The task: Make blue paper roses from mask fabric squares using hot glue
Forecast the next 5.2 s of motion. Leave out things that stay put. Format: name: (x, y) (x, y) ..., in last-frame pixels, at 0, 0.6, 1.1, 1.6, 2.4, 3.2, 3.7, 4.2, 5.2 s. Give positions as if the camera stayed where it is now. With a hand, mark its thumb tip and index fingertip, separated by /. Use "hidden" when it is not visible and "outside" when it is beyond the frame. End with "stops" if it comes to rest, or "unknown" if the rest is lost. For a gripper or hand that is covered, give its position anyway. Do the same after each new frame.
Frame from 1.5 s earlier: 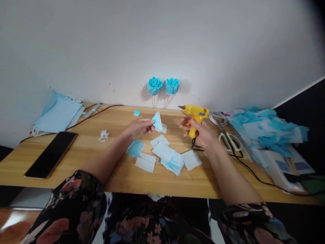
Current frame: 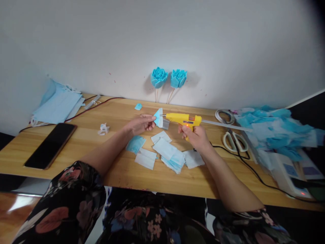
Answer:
yellow hot glue gun: (186, 119) (186, 120) (188, 119) (186, 120) (183, 122) (179, 125) (191, 115) (189, 118) (187, 119)
folded blue mask fabric petal: (158, 118) (159, 119) (157, 117) (157, 114) (157, 113) (156, 113) (156, 112) (158, 114) (159, 116)
left hand: (158, 118)/(154, 123) (158, 119)/(154, 123) (156, 116)/(151, 121) (156, 113)/(151, 119) (155, 114)/(151, 120) (155, 113)/(150, 120) (155, 112)/(150, 119) (157, 114)/(152, 120) (158, 115)/(153, 122)
right hand: (181, 125)/(179, 132) (180, 126)/(179, 133) (182, 125)/(178, 130) (179, 127)/(178, 133) (178, 129)/(179, 134) (175, 133)/(176, 134) (189, 120)/(183, 127) (185, 122)/(181, 129) (183, 124)/(181, 132)

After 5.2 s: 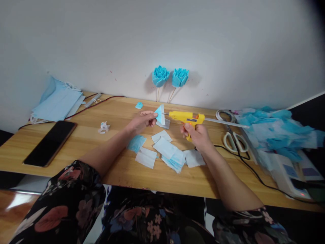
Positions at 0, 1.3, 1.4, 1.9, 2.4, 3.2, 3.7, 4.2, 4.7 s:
yellow hot glue gun: (188, 118) (191, 117) (191, 117) (188, 119) (188, 119) (188, 119) (186, 120) (198, 113) (196, 118)
right hand: (184, 123)/(181, 131) (186, 122)/(181, 129) (186, 122)/(182, 130) (183, 124)/(181, 132) (183, 124)/(182, 133) (182, 125)/(182, 133) (180, 127)/(181, 130) (192, 117)/(196, 125) (195, 117)/(197, 128)

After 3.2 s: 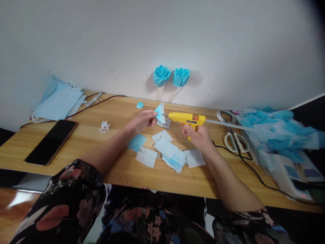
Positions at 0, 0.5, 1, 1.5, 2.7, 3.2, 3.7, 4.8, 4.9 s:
yellow hot glue gun: (189, 119) (187, 120) (199, 113) (197, 117) (194, 117) (197, 117) stops
folded blue mask fabric petal: (160, 113) (160, 112) (158, 110) (160, 112) (164, 117) stops
left hand: (159, 113)/(153, 120) (158, 112)/(153, 120) (157, 110)/(152, 119) (158, 113)/(153, 121) (162, 117)/(156, 124) (161, 117)/(155, 127) (160, 118)/(156, 127) (165, 118)/(159, 127) (165, 119)/(159, 127)
right hand: (183, 125)/(183, 133) (181, 126)/(182, 130) (193, 116)/(197, 125) (196, 117)/(198, 128) (194, 117)/(193, 126) (187, 121)/(186, 129) (183, 125)/(179, 128) (167, 123)/(170, 126) (167, 123)/(170, 126)

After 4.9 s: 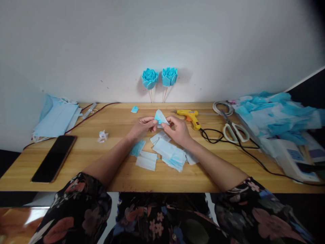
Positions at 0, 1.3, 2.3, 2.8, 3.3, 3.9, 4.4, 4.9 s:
folded blue mask fabric petal: (160, 118) (159, 117) (159, 118) (159, 118) (159, 119) (161, 121) (163, 121) (163, 124)
left hand: (158, 121)/(155, 129) (159, 119)/(154, 127) (159, 120)/(153, 126) (160, 120)/(153, 127) (160, 121)/(154, 128) (163, 125)/(156, 129) stops

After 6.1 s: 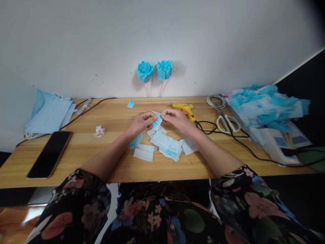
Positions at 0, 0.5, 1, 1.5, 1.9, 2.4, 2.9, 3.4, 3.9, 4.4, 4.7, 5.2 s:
right hand: (160, 116)/(163, 120) (159, 117)/(160, 119) (162, 111)/(160, 111) (160, 115)/(158, 110) (163, 110)/(160, 105) (162, 111)/(162, 114) (162, 112)/(163, 115) (162, 112)/(162, 111) (159, 117)/(157, 110) (162, 112)/(159, 109) (160, 114)/(160, 114) (160, 115)/(158, 116)

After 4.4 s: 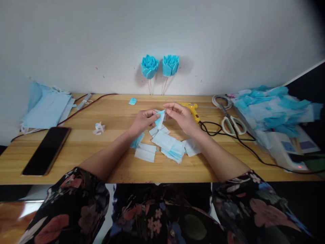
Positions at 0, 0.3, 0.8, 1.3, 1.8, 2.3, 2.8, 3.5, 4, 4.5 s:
left hand: (163, 115)/(158, 119) (163, 115)/(157, 119) (161, 113)/(156, 119) (163, 114)/(158, 120) (165, 115)/(161, 119) (162, 113)/(158, 116) (162, 113)/(158, 117) (159, 112)/(158, 116) stops
right hand: (166, 110)/(163, 107) (164, 113)/(164, 113) (164, 114)/(162, 114) (164, 113)/(162, 104) (164, 112)/(162, 105) (166, 110)/(164, 108) (164, 112)/(164, 113) (163, 115)/(162, 117) stops

